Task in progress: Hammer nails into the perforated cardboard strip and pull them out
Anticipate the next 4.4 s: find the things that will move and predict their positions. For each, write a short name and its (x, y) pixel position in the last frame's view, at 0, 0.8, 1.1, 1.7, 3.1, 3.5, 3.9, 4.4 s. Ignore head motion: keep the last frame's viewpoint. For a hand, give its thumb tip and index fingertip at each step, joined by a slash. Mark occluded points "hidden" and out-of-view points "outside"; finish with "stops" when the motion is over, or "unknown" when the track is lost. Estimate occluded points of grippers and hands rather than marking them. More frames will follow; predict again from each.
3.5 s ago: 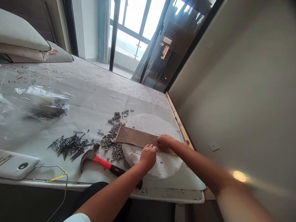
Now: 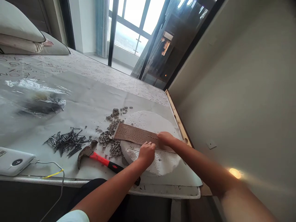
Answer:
left hand: (151, 150)/(154, 151) (152, 141)/(154, 143) (153, 141)/(152, 140) (151, 143)/(152, 140) stops
right hand: (160, 140)/(160, 141) (161, 139)/(159, 141) (156, 137)/(153, 136) (158, 138)/(158, 139) (157, 145)/(157, 143) (157, 146)/(157, 144) (157, 141)/(156, 141) (157, 141)/(156, 139)

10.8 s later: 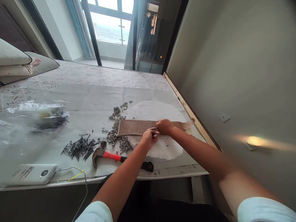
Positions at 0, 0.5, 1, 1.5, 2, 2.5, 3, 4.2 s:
right hand: (157, 133)/(159, 128) (156, 133)/(159, 127) (160, 120)/(159, 121) (157, 129)/(158, 127) (155, 131)/(156, 124) (155, 131)/(155, 127) (155, 130)/(155, 124) (157, 123)/(155, 124)

